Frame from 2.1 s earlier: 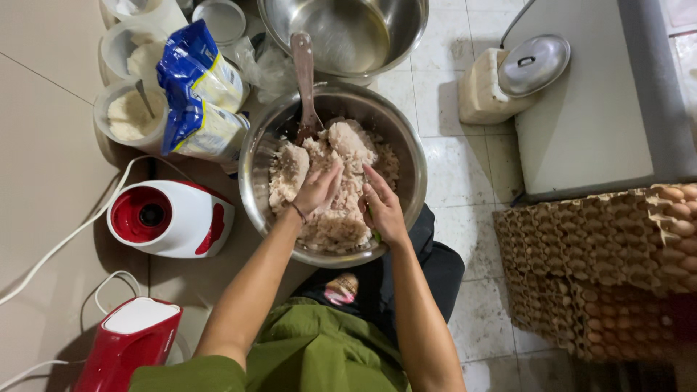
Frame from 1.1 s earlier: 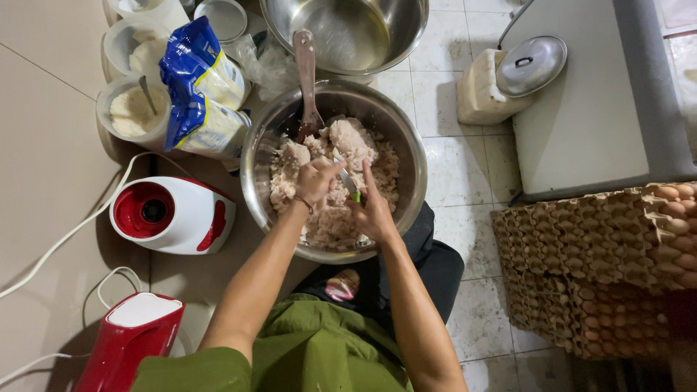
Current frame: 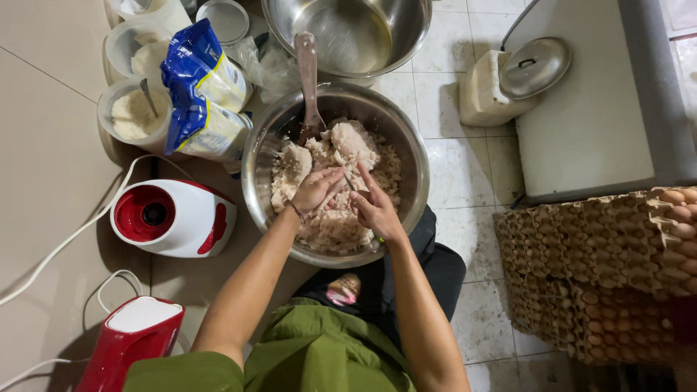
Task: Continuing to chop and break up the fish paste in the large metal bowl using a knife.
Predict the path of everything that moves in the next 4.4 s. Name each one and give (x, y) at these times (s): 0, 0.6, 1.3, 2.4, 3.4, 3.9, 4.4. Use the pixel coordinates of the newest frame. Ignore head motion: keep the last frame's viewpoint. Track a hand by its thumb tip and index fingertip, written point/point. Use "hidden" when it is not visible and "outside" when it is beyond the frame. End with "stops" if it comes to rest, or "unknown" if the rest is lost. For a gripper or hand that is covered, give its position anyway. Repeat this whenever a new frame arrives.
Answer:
small knife with green handle: (355, 193) (358, 201) (358, 202) (362, 202) (359, 202) (366, 197) (366, 202)
pale pink fish paste: (332, 193) (335, 193) (337, 191) (339, 186) (341, 188) stops
left hand: (342, 171)/(345, 173) (342, 178)/(347, 183) (344, 173)/(347, 181) (335, 177)/(339, 175) (346, 175)/(348, 175) (351, 178)/(354, 182) (353, 177)/(356, 182)

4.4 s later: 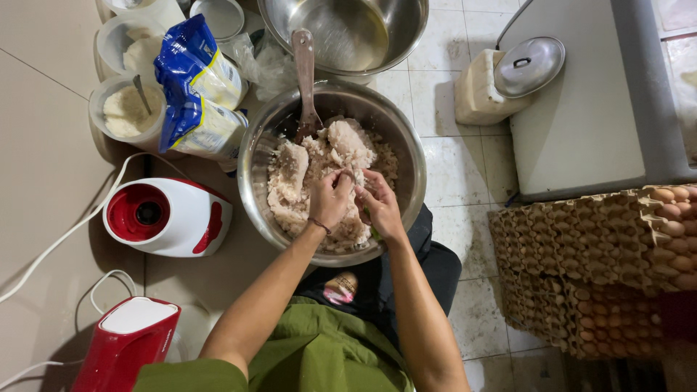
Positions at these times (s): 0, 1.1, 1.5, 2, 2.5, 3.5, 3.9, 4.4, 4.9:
small knife with green handle: (363, 200) (359, 190) (346, 183) (349, 180) (347, 195) (352, 201) stops
pale pink fish paste: (343, 188) (342, 187) (334, 187) (327, 177) (333, 191) (337, 189) stops
left hand: (350, 175)/(353, 181) (351, 182)/(351, 184) (354, 185)/(337, 195) (335, 182)/(323, 158) (337, 182)/(342, 182) (345, 179)/(348, 187) (346, 178)/(349, 187) (342, 177)/(347, 187) (348, 171)/(343, 179)
right hand: (360, 188)/(360, 170) (358, 187)/(364, 165) (352, 204)/(368, 159) (351, 194)/(352, 172) (350, 197)/(346, 170) (354, 195)/(350, 172) (356, 196)/(352, 174) (354, 195)/(352, 175) (354, 195)/(352, 168)

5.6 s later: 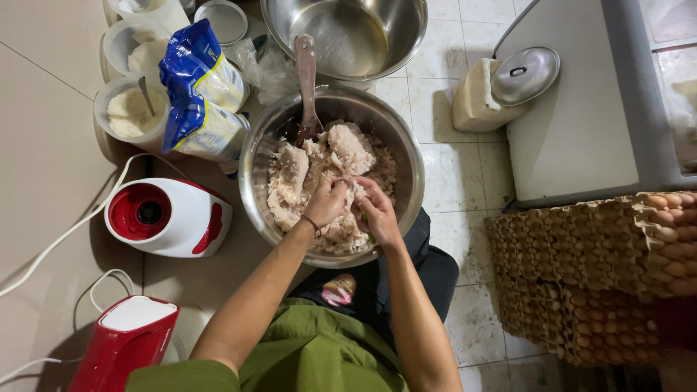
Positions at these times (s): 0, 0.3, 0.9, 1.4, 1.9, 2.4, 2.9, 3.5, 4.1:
left hand: (349, 182)/(348, 187) (344, 172)/(343, 185) (347, 181)/(351, 186) (342, 167)/(345, 185) (352, 182)/(347, 193) (345, 180)/(345, 189) (341, 176)/(344, 189) (342, 180)/(345, 191) (349, 180)/(351, 191)

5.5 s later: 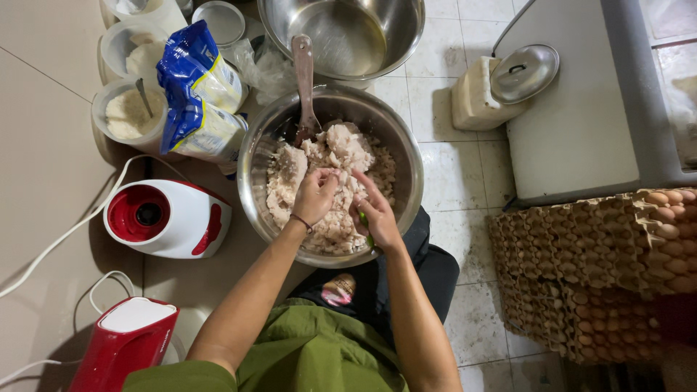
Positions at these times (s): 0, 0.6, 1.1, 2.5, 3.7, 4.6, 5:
left hand: (341, 175)/(339, 179) (345, 180)/(347, 181) (345, 177)/(345, 183) (345, 183)/(343, 201) (353, 182)/(357, 199) (355, 184)/(354, 198) (342, 179)/(342, 191)

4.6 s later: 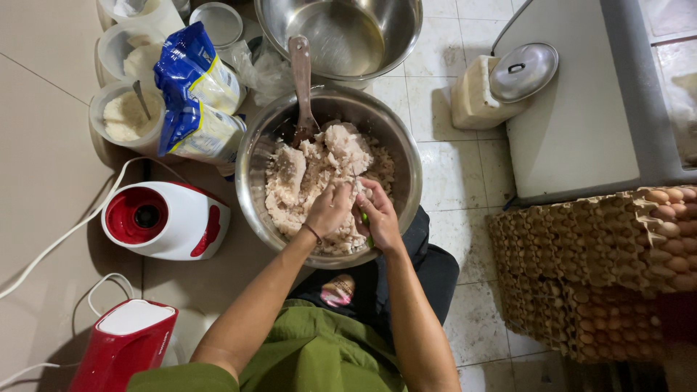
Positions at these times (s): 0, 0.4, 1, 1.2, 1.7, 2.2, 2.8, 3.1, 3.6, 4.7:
small knife with green handle: (360, 204) (358, 202) (359, 200) (360, 201) (361, 201) (363, 205) (364, 205) (362, 195) (369, 180) (359, 204)
pale pink fish paste: (345, 192) (340, 192) (345, 191) (345, 191) (345, 193) (345, 193) (346, 193) (330, 189) (327, 179) (333, 195)
left hand: (353, 184)/(352, 198) (340, 179)/(340, 191) (352, 184)/(354, 198) (351, 183)/(352, 200) (358, 185)/(361, 201) (355, 186)/(366, 198) (360, 186)/(364, 206) (340, 187)/(330, 193) (330, 173)/(329, 165) (335, 183)/(340, 185)
right hand: (361, 196)/(360, 180) (357, 195)/(356, 175) (359, 195)/(357, 181) (362, 194)/(359, 183) (361, 196)/(358, 188) (362, 197)/(358, 189) (363, 195)/(361, 187) (364, 190)/(366, 171) (369, 186)/(374, 176) (358, 197)/(357, 175)

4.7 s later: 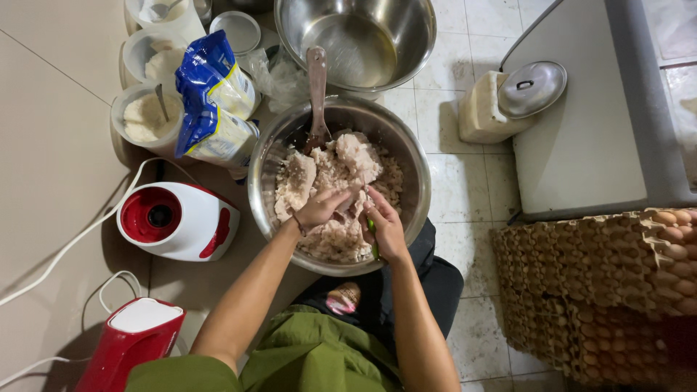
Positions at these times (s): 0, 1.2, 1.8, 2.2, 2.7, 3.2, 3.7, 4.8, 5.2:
small knife with green handle: (368, 213) (361, 194) (357, 195) (359, 196) (356, 199) (369, 192) (369, 194) (373, 184) (367, 192)
left hand: (345, 191)/(350, 194) (349, 176)/(354, 179) (348, 173)/(354, 175) (348, 173)/(355, 173) (345, 173)/(350, 175) (342, 193)/(338, 173) (351, 193)/(343, 188) (341, 178)/(338, 181) (349, 192)/(351, 188)
right hand: (368, 206)/(367, 185) (361, 197)/(363, 171) (356, 200)/(361, 173) (359, 198)/(362, 177) (357, 200)/(362, 174) (367, 193)/(373, 179) (366, 195)/(366, 180) (372, 193)/(374, 177) (366, 197)/(367, 179)

